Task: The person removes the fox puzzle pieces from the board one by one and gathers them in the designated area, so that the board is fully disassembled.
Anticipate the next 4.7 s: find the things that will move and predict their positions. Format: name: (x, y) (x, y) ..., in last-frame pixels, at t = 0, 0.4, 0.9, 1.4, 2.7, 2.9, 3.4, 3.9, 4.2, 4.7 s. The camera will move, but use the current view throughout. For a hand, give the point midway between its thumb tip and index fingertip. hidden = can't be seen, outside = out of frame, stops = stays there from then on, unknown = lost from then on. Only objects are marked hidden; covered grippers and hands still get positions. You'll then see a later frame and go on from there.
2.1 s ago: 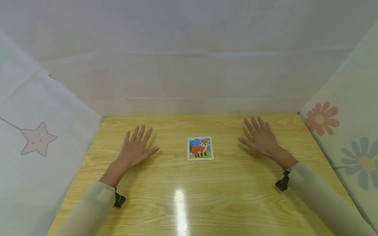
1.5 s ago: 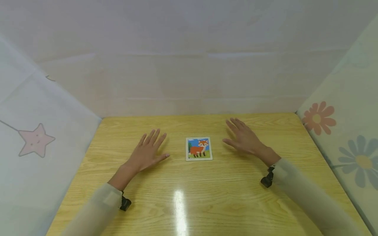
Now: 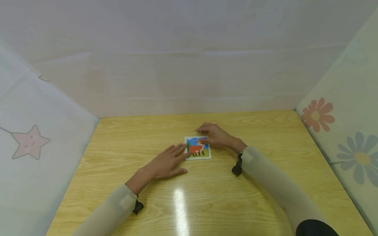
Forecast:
right hand: (193, 136) (188, 139) (185, 141) stops

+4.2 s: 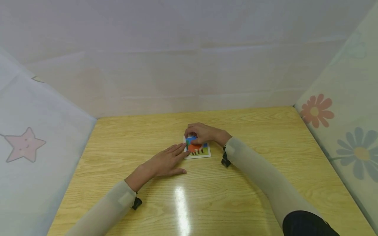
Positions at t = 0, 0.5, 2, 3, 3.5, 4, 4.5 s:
blue sky and treetop puzzle piece: (189, 140) (190, 140) (190, 140) (189, 139) (190, 137) (195, 134) (206, 135)
right hand: (183, 140) (184, 140) (183, 139) (183, 138) (184, 134) (190, 131) (201, 133)

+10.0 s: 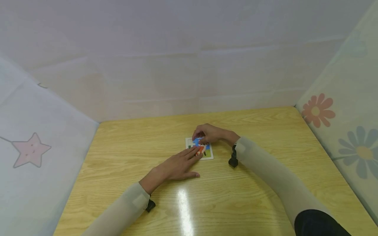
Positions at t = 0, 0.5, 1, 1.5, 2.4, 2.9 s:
blue sky and fox ear puzzle piece: (198, 141) (198, 140) (198, 141) (198, 140) (201, 136) (211, 134)
right hand: (190, 142) (191, 141) (191, 141) (192, 140) (196, 134) (206, 133)

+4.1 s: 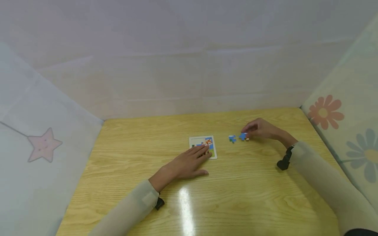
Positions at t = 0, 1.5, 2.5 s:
right hand: (239, 135) (237, 136) (210, 137)

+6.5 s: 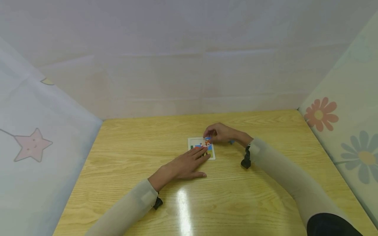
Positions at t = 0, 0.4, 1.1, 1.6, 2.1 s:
fox face puzzle piece: (208, 141) (208, 140) (220, 132) (233, 132) (248, 135)
right hand: (201, 140) (201, 139) (213, 130) (228, 130) (243, 132)

